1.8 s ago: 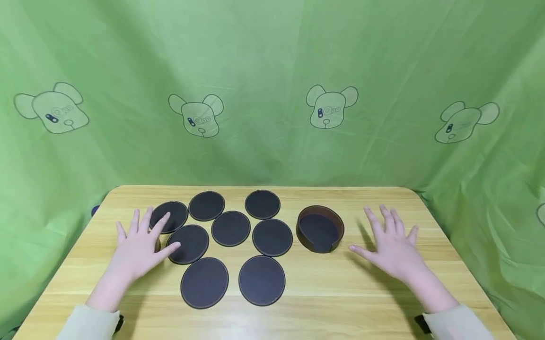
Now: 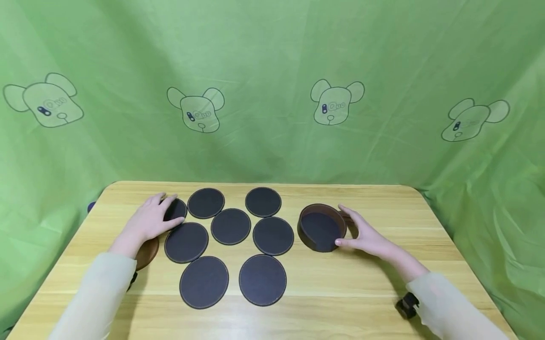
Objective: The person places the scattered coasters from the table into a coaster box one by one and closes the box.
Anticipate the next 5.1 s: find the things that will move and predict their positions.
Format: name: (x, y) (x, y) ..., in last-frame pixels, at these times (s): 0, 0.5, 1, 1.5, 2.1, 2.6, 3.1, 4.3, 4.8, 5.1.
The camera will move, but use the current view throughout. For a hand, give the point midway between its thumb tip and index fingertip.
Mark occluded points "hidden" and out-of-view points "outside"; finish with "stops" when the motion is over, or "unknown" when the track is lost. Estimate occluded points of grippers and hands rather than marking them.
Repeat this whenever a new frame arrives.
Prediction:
dark round leather coaster: (171, 212) (171, 213) (170, 211) (171, 210) (175, 209) (202, 207) (232, 208) (280, 215) (307, 218) (318, 221)
left hand: (196, 206) (196, 207) (197, 208) (196, 207) (200, 207) (226, 205) (256, 208) (304, 216) (329, 220) (339, 222)

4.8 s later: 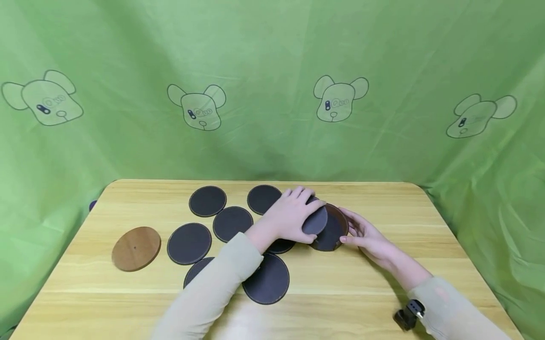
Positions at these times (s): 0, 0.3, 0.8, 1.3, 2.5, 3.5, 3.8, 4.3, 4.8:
dark round leather coaster: (310, 216) (320, 220) (325, 226) (325, 228) stops
left hand: (332, 218) (342, 221) (347, 227) (348, 230) (308, 218) (246, 225) (234, 229) (220, 235) (218, 237)

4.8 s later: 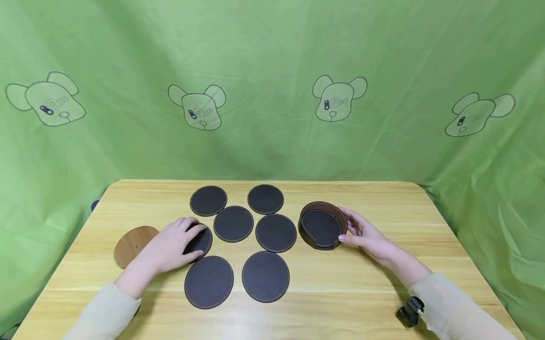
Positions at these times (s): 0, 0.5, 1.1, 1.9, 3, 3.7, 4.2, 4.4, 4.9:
dark round leather coaster: (195, 241) (193, 240) (194, 237) (217, 229) (278, 221) (310, 219) (322, 221) (325, 225) (327, 227)
left hand: (219, 237) (218, 237) (219, 234) (242, 229) (301, 224) (332, 220) (343, 223) (346, 227) (347, 230)

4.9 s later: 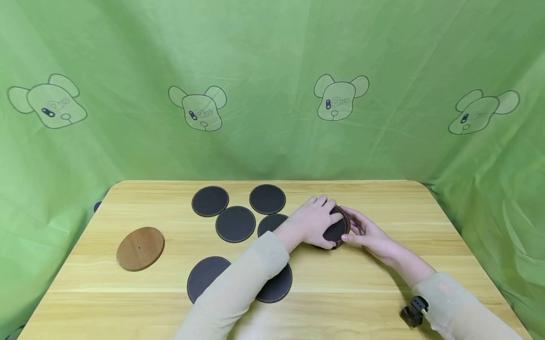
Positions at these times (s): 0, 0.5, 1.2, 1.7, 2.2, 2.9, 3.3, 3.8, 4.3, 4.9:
dark round leather coaster: (210, 201) (210, 201) (210, 201) (210, 201) (210, 201) (210, 201) (210, 201) (211, 199) (210, 198) (225, 197)
left hand: (350, 230) (350, 229) (332, 212) (302, 202) (277, 195) (250, 190) (241, 194) (240, 195) (239, 197) (253, 195)

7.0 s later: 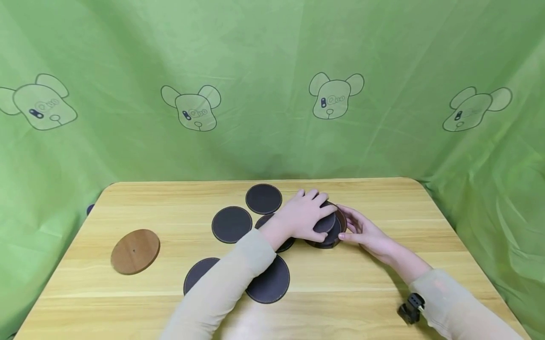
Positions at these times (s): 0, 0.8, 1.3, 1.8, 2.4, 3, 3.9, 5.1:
dark round leather coaster: (318, 216) (328, 223) (326, 225) stops
left hand: (343, 221) (351, 228) (348, 230) (345, 227) (329, 213) (311, 202) (294, 197) (293, 197)

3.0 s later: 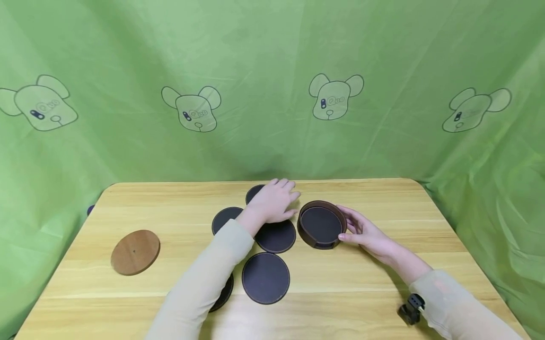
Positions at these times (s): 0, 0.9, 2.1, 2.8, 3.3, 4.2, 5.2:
dark round leather coaster: (258, 195) (258, 195) (267, 197) (287, 199) (304, 208) (324, 221) (327, 224)
left hand: (311, 202) (294, 198) (293, 198) (312, 201) (328, 211) (346, 226) (349, 231)

